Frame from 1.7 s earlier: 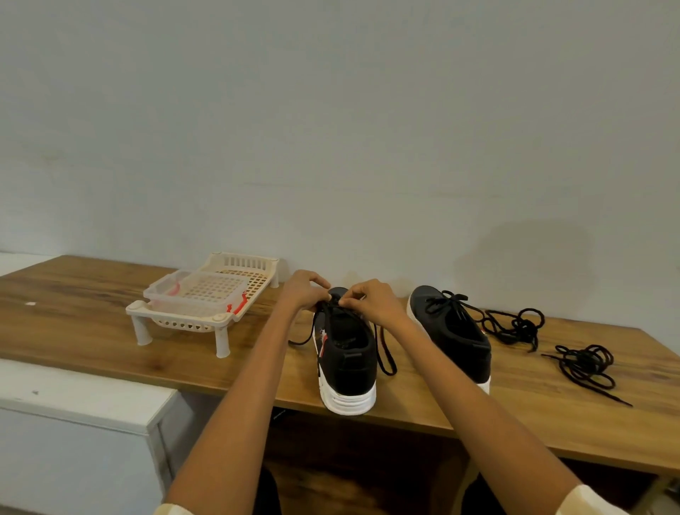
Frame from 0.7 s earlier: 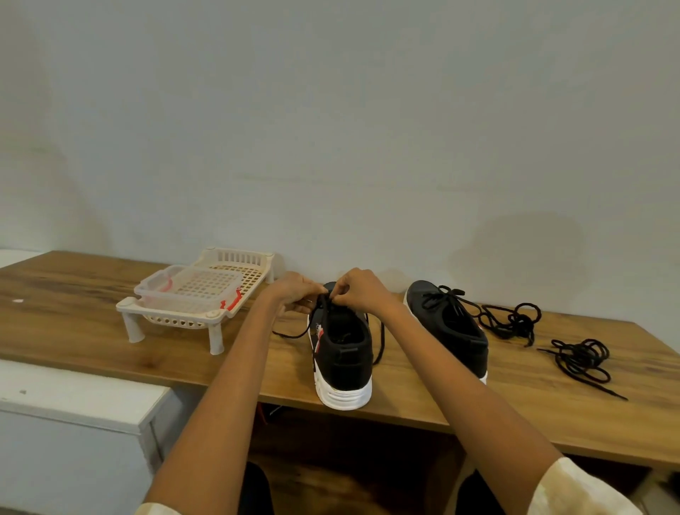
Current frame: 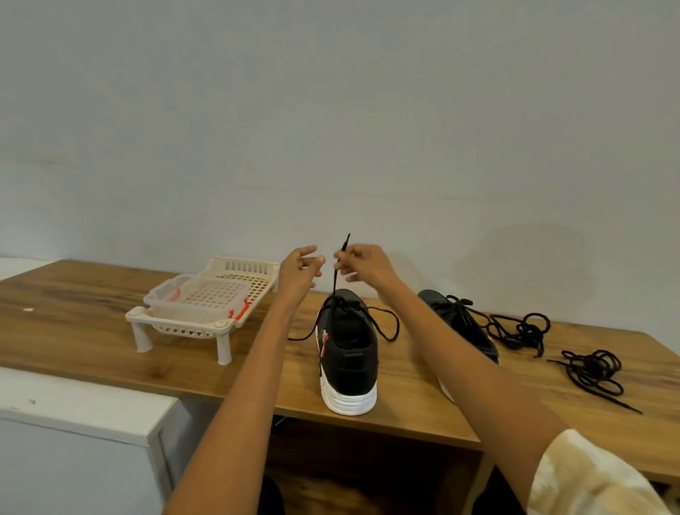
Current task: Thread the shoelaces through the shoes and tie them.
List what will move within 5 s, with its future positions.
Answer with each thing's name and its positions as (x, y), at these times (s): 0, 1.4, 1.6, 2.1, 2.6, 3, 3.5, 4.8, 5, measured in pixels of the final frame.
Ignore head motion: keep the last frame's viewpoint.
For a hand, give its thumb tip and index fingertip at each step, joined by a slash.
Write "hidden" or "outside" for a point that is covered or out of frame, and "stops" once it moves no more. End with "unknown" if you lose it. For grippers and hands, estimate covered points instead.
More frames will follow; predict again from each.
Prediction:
black shoelace: (336, 294) (333, 300) (330, 300) (361, 307) (366, 306) (366, 304) (362, 288) (366, 302) (364, 303)
left hand: (321, 257)/(318, 249) (329, 258)/(328, 261) (340, 264)/(341, 267) (352, 304)/(357, 296) (361, 302)/(358, 299) (361, 305)/(362, 296) (362, 259)/(362, 268) (344, 298)/(337, 314) (336, 315)/(338, 322)
right hand: (337, 253)/(334, 260) (329, 280)/(334, 292) (332, 291)/(337, 286) (375, 304)/(381, 315) (370, 304)/(366, 315) (375, 303)/(371, 310) (393, 256)/(385, 257) (379, 282)/(371, 286) (381, 289)/(374, 294)

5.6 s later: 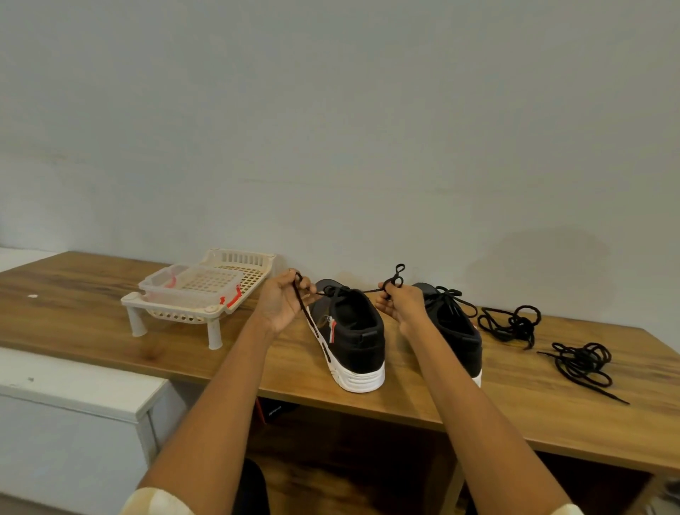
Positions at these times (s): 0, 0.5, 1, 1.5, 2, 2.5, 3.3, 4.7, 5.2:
black sneaker with white sole: (348, 336) (351, 336) (330, 346) (330, 345) (333, 344) (337, 344) stops
left hand: (298, 272)/(297, 278) (324, 297)/(329, 296) (330, 292)/(336, 295) (326, 295)/(331, 298) (329, 302)/(334, 301) (330, 299)/(335, 296) (331, 299)/(335, 295) (330, 299)/(337, 297) (332, 301)/(338, 301)
right hand: (384, 286)/(378, 288) (391, 298)/(386, 295) (365, 301)/(360, 306) (362, 295)/(358, 300) (361, 290)/(358, 295) (361, 290)/(360, 294) (361, 287)/(363, 293) (353, 295)/(351, 300) (356, 297)/(353, 300)

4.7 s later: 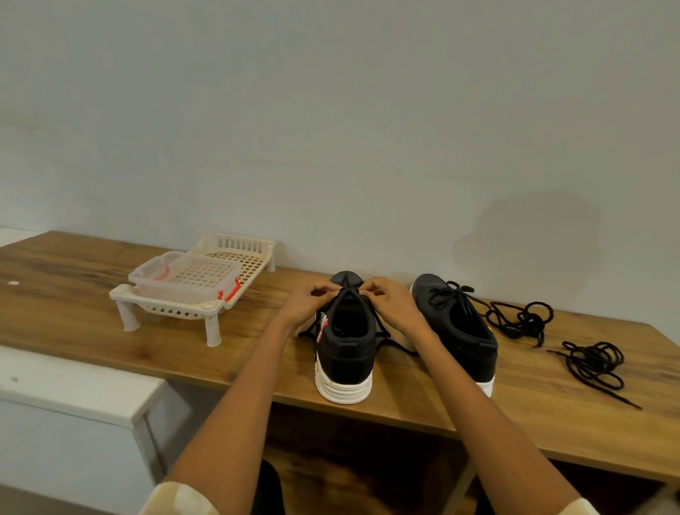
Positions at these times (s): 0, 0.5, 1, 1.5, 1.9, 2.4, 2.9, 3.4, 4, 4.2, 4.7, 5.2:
black shoelace: (351, 291) (352, 288) (352, 288) (358, 286) (354, 287) (348, 289) (342, 290) (341, 290) (335, 289) (335, 289) (340, 287) (356, 289)
left hand: (336, 294)/(343, 291) (338, 296)/(344, 295) (332, 298)/(338, 301) (338, 291)/(346, 295) (339, 289)/(345, 300) (337, 298)/(343, 296) (324, 281)/(329, 286) (332, 298)/(339, 295) (318, 287)/(327, 285) (320, 288)/(327, 285) (329, 300)/(336, 286) (333, 301)/(338, 291)
right hand: (361, 289)/(358, 296) (364, 292)/(360, 294) (365, 291)/(361, 295) (371, 282)/(376, 287) (367, 296)/(361, 300) (362, 296)/(356, 294) (359, 294)/(354, 295) (359, 296)/(354, 296) (356, 295)/(351, 295) (357, 295)/(355, 300) (366, 288)/(366, 297) (372, 289)/(372, 299)

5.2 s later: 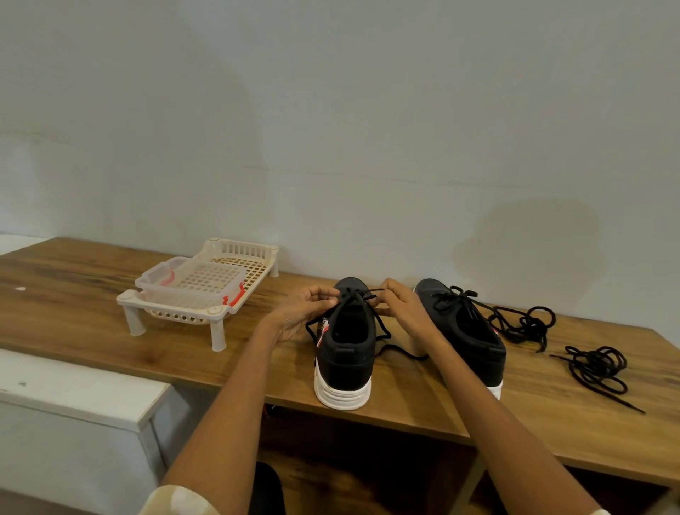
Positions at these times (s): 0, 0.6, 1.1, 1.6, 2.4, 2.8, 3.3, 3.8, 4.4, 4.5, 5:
black shoelace: (359, 294) (361, 294) (365, 297) (358, 295) (353, 299) (350, 300) (337, 297) (341, 298) (348, 296) stops
left hand: (336, 306)/(342, 296) (340, 304)/(345, 296) (344, 300)/(346, 304) (343, 291)/(344, 304) (332, 293)/(338, 299) (333, 305)/(331, 314) (311, 281)/(318, 291) (324, 308)/(334, 304) (327, 300)/(333, 304) (323, 303)/(329, 306) (328, 308)/(335, 304)
right hand: (375, 294)/(375, 304) (368, 305)/(373, 315) (384, 288)/(382, 297) (364, 300)/(364, 304) (372, 297)/(378, 311) (374, 296)/(380, 310) (371, 294)/(377, 308) (359, 301)/(350, 298) (367, 291)/(365, 297) (360, 299)/(355, 298) (365, 299)/(359, 300)

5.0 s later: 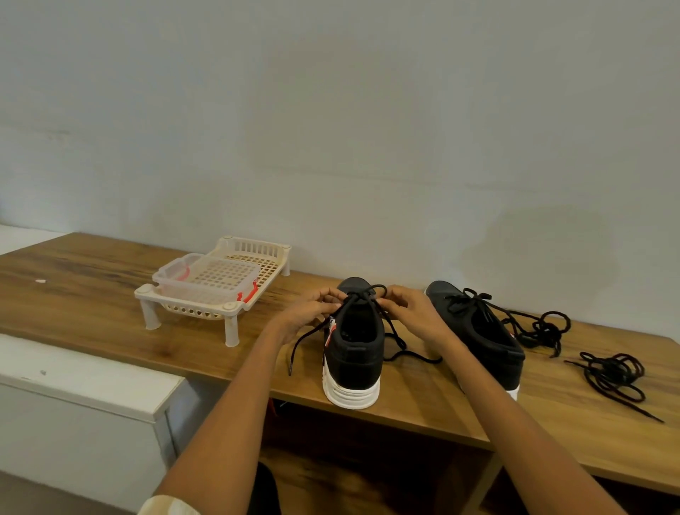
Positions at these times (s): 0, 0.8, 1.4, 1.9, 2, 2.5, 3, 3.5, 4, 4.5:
black shoelace: (363, 295) (342, 295) (353, 299) (357, 304) (358, 304) (360, 303) (371, 293) (359, 250) (351, 248) (358, 246)
left hand: (340, 307)/(348, 304) (298, 265)/(304, 267) (335, 299)/(336, 304) (341, 305)/(341, 313) (345, 305)/(344, 314) (343, 309)/(342, 314) (344, 227)/(338, 253) (369, 195)/(377, 213) (338, 199)/(338, 227) (377, 213)/(371, 195)
right hand: (378, 299)/(372, 300) (368, 296)/(369, 299) (372, 304)/(371, 312) (381, 302)/(386, 315) (376, 305)/(385, 319) (380, 304)/(387, 320) (422, 217)/(408, 227) (373, 167)/(360, 183) (366, 215)/(371, 235) (368, 168)/(358, 184)

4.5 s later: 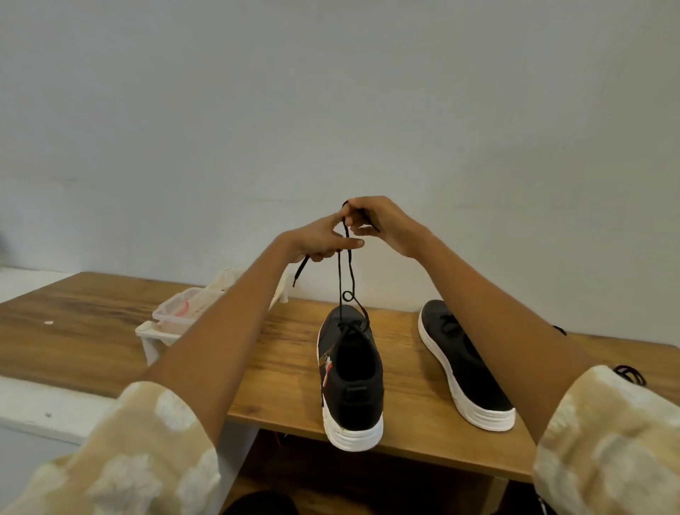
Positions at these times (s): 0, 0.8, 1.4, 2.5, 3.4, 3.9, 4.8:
black shoelace: (346, 274) (338, 273) (344, 277) (347, 288) (348, 311) (350, 332) (355, 328)
left hand: (363, 241)/(356, 223) (323, 226)/(322, 225) (341, 223)/(353, 213) (352, 283)/(360, 284) (311, 276)/(314, 281) (313, 326)/(305, 313) (332, 323)/(338, 339)
right hand: (350, 201)/(340, 216) (369, 238)/(372, 260) (339, 261)/(342, 269) (365, 255)/(352, 259) (399, 280)/(403, 292) (427, 324)/(404, 309) (372, 323)/(386, 335)

